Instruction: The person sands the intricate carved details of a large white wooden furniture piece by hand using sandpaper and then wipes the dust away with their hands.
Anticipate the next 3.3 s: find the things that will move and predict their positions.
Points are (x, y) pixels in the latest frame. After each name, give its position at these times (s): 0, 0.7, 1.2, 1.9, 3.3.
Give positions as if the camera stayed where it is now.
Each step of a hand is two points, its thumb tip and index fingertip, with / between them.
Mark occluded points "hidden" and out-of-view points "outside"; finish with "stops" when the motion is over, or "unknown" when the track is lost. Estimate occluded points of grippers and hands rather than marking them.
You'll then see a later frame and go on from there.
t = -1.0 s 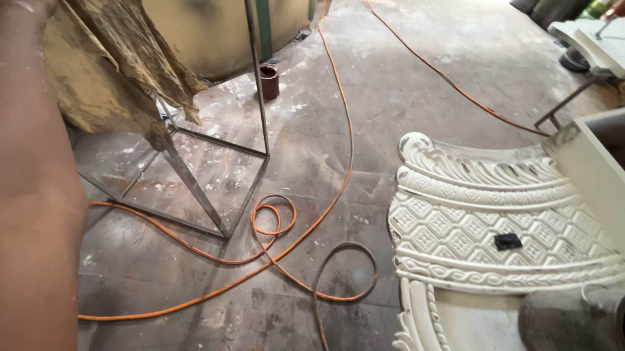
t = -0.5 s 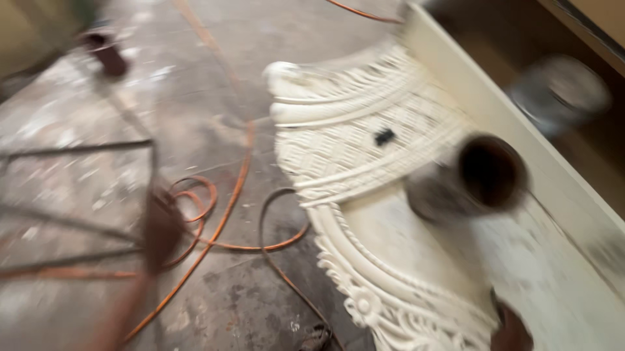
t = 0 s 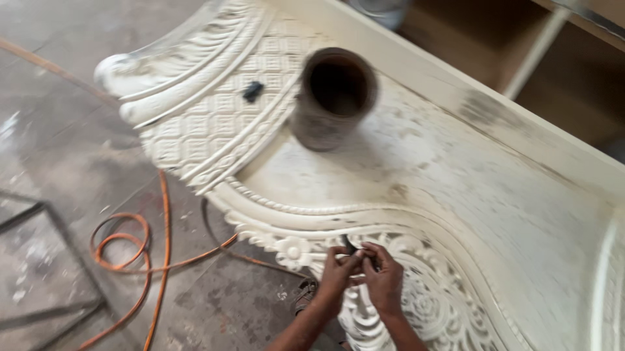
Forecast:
dark open paint can: (333, 98) (333, 98) (333, 98) (333, 98) (250, 99)
black sandpaper piece: (349, 245) (371, 252) (153, 324) hidden hidden
left hand: (358, 254)/(350, 251) (364, 240)/(363, 232) (148, 275)/(139, 271) outside (256, 52)/(251, 48)
right hand: (365, 258)/(367, 244) (383, 265)/(381, 252) (391, 254)/(391, 237) (379, 236)/(378, 226) (384, 245)/(383, 234)

